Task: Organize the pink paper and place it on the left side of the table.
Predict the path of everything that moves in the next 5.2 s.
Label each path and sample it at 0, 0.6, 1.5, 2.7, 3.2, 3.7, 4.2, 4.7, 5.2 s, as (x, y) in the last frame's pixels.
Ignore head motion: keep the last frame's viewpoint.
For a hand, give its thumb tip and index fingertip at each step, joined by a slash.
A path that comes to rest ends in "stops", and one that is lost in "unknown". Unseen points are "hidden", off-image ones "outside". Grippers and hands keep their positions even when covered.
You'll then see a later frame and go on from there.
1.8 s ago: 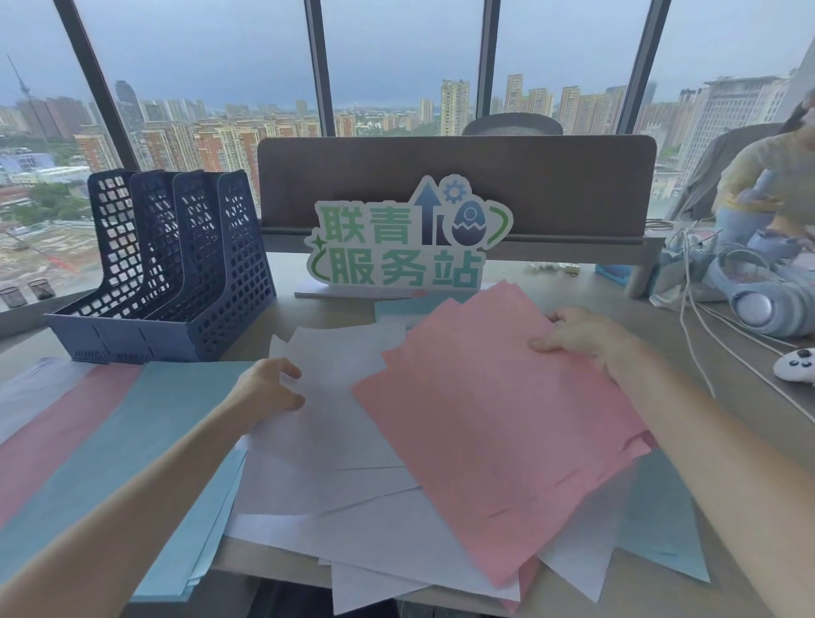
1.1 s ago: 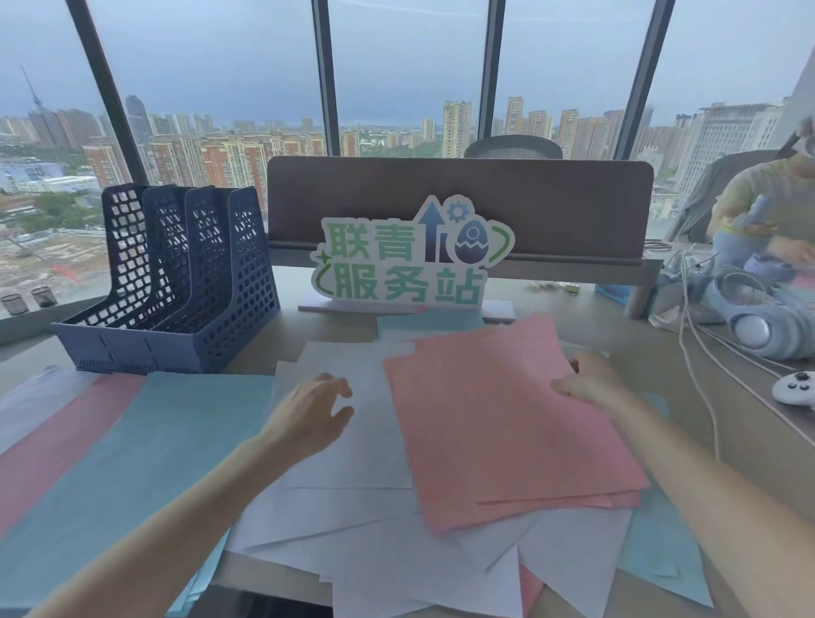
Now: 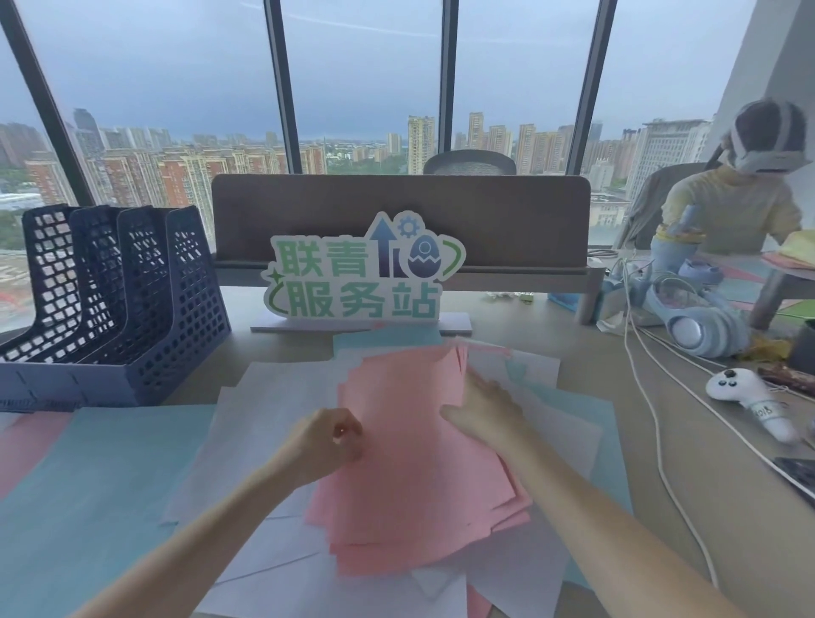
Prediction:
pink paper stack: (414, 459) (427, 455) (407, 337) (362, 433) (358, 444) (357, 448) (376, 384) (374, 341) (378, 342)
single pink sheet: hidden hidden (457, 458) (477, 428) (422, 313) (391, 442) hidden hidden hidden
left hand: (356, 444)/(364, 437) (371, 450)/(370, 426) (309, 364)/(345, 373) (301, 433)/(311, 388) (300, 436)/(313, 412) (327, 386)/(327, 391) (323, 370)/(329, 357) (320, 323)/(324, 321) (333, 340)/(334, 334)
right hand: (441, 410)/(461, 378) (451, 408)/(471, 398) (459, 309)/(457, 305) (465, 418)/(485, 407) (422, 258)/(413, 281) (424, 403)/(429, 404) (421, 367)/(419, 358) (429, 298)/(435, 281) (436, 292)/(439, 288)

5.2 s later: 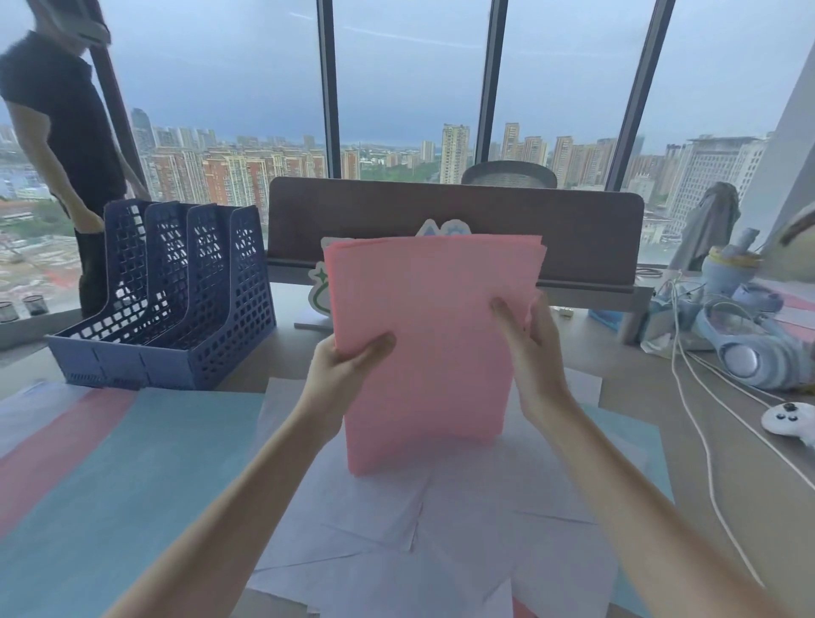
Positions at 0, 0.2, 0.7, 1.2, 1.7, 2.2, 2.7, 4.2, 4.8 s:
pink paper stack: (433, 347) (426, 345) (415, 338) (296, 351) (143, 399) outside outside (39, 502) (31, 510)
blue paper stack: (134, 491) (134, 491) (134, 491) (134, 491) (134, 491) (134, 491) (134, 491) (169, 445) (170, 454)
left hand: (390, 342)/(390, 336) (390, 362)/(389, 354) (380, 384)/(383, 378) (226, 404)/(236, 392) (31, 480)/(38, 443) outside outside outside outside
right hand: (494, 302)/(495, 299) (480, 339)/(474, 326) (464, 374)/(458, 349) (351, 371)/(345, 358) (208, 417)/(192, 406) (19, 591)/(87, 555) outside/(85, 557) (171, 476)/(171, 475) (93, 526)/(88, 519)

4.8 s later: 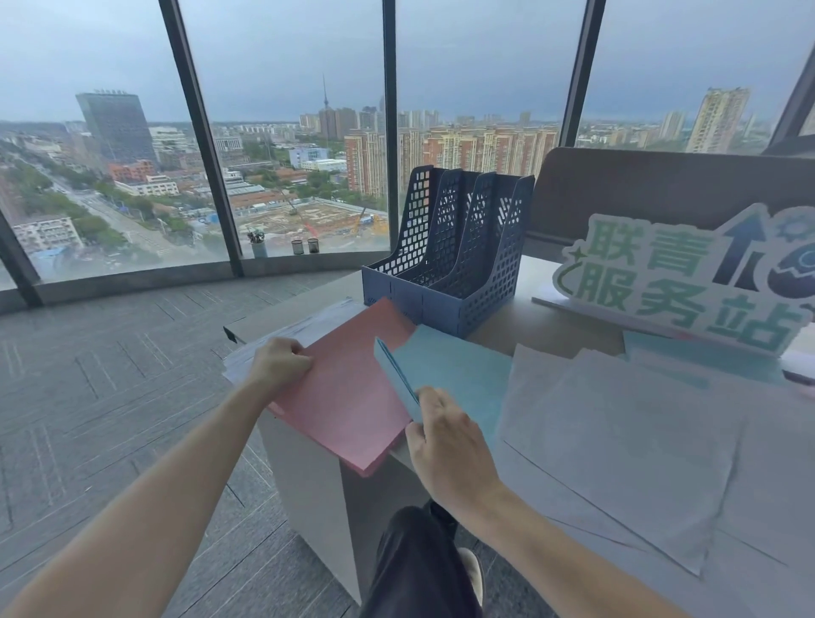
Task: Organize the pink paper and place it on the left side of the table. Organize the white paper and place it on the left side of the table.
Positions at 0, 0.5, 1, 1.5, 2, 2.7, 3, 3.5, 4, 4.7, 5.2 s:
pink paper stack: (350, 385) (340, 382) (339, 368) (367, 363) stops
blue paper stack: (452, 380) (431, 392) (423, 399) stops
white paper stack: (637, 452) (637, 452) (637, 452) (637, 452) (710, 483) (685, 490) (685, 499) (684, 503) (688, 507) (755, 459) outside
left hand: (304, 359)/(307, 364) (305, 367)/(301, 359) (314, 356)/(315, 349) (548, 399)/(541, 383) (659, 444)/(633, 416) (646, 436)/(609, 411) (624, 440)/(590, 400) (616, 439)/(572, 407) (603, 421)/(575, 388) (627, 412)/(597, 397) (674, 340)/(675, 331)
right hand: (419, 413)/(414, 406) (391, 441)/(398, 443) (354, 452)/(393, 438) (625, 420)/(661, 418) (758, 465)/outside (741, 474)/(788, 473) (727, 482)/(783, 470) (736, 483)/(800, 474) (767, 496)/(792, 470) (788, 450)/(796, 420) outside

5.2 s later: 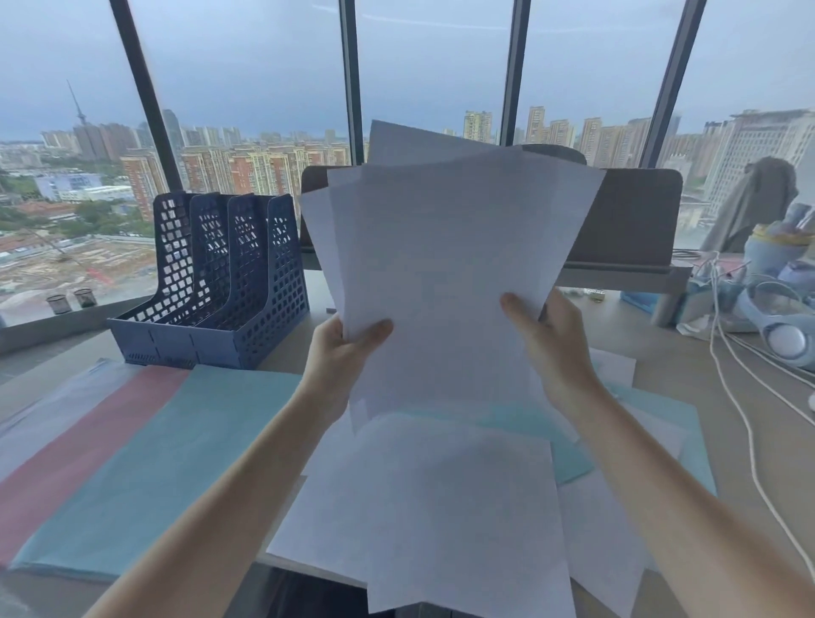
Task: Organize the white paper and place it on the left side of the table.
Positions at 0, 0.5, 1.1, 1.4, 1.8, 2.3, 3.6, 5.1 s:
white paper stack: (443, 280) (439, 330) (436, 320) (381, 373) (353, 398) (367, 404) (437, 406) (402, 406)
white sheet: (461, 516) (461, 516) (461, 516) (463, 534) (491, 447) (484, 288) hidden hidden
white sheet: (557, 378) (557, 378) (557, 378) (557, 378) (557, 378) (557, 378) (560, 387) (540, 380)
left hand: (390, 329)/(390, 321) (403, 333)/(399, 319) (401, 343)/(400, 356) (350, 379)/(350, 381) (312, 384)/(317, 390) (334, 389)/(338, 395) (404, 399)/(404, 394) (368, 392)/(370, 388)
right hand: (507, 298)/(503, 293) (494, 317)/(501, 293) (484, 341)/(477, 326) (475, 475)/(475, 404) (505, 396)/(514, 406) (513, 293)/(502, 277) (564, 412)/(598, 415) (553, 371)/(578, 363)

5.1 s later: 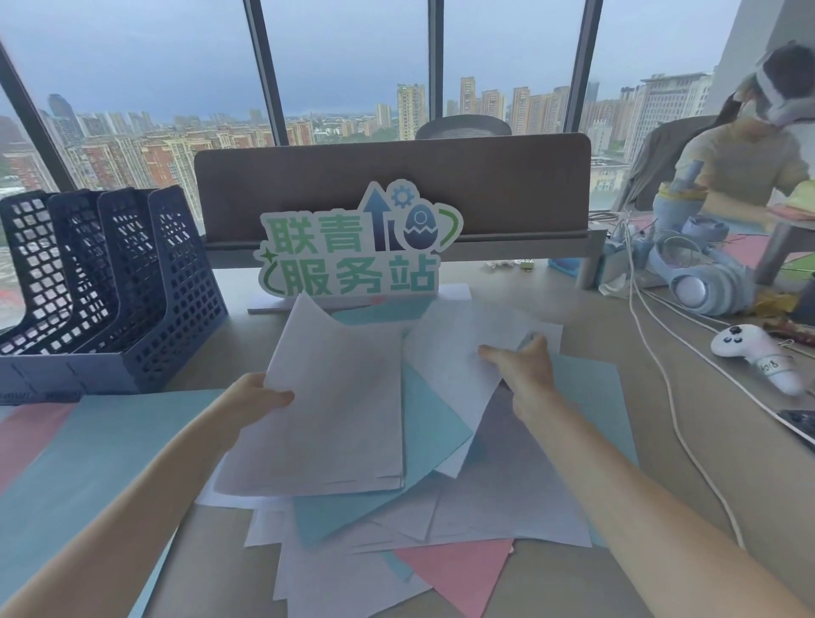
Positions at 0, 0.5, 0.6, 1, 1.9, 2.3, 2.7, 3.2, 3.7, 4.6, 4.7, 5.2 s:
white paper stack: (331, 408) (331, 393) (341, 394) (385, 400) (364, 417) (366, 422) (365, 418) (363, 428) (356, 420) (351, 419) stops
white sheet: (465, 363) (404, 284) (383, 321) (388, 392) hidden hidden hidden hidden hidden hidden hidden hidden
white sheet: (516, 484) (516, 484) (516, 484) (516, 484) (506, 449) (507, 434) (488, 396) (393, 354) hidden hidden hidden hidden
small bunch of white sheets: hidden hidden hidden hidden hidden hidden hidden (491, 497) (496, 471) (486, 466) (485, 466) (479, 454)
left hand: (290, 399)/(293, 394) (300, 382)/(305, 373) unknown
right hand: (480, 350)/(504, 339) (445, 224)/(424, 238) (438, 265)/(436, 272) (430, 343)/(437, 350) (449, 374)/(494, 357) (474, 358)/(490, 333) (466, 316)/(486, 290) (448, 306)/(447, 309) (460, 350)/(468, 363) (443, 369)/(460, 366) (433, 371)/(454, 363) (430, 356)/(438, 360)

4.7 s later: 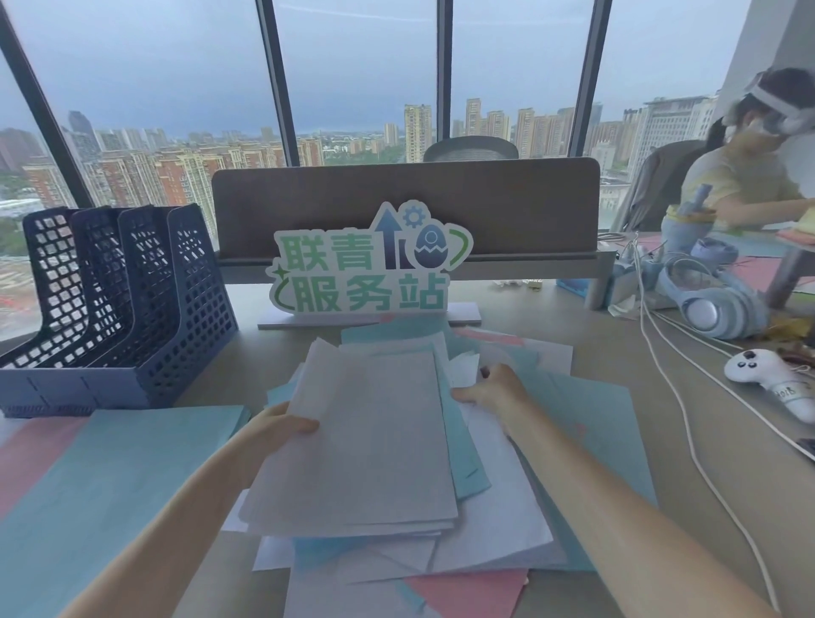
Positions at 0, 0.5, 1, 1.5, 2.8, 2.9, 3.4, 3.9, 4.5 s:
white paper stack: (360, 440) (357, 440) (355, 449) (334, 432) (367, 418) (376, 410) (397, 401) (379, 317) (382, 347)
small bunch of white sheets: (497, 491) (490, 478) (489, 482) (454, 385) (397, 363) (402, 363) hidden hidden hidden
left hand: (313, 427)/(318, 414) (311, 427)/(319, 415) (311, 430)/(319, 418) (304, 424)/(313, 414) (296, 350)/(322, 360) (321, 364)/(332, 368) (345, 401)/(358, 373) (337, 320)/(341, 313) (352, 357)/(352, 345)
right hand: (443, 391)/(465, 383) (440, 376)/(448, 379) (426, 394)/(445, 389) (433, 322)/(443, 310) (450, 336)/(447, 328) (454, 345)/(449, 337) (452, 367)/(443, 350) (437, 270)/(449, 241) (433, 246)/(440, 185)

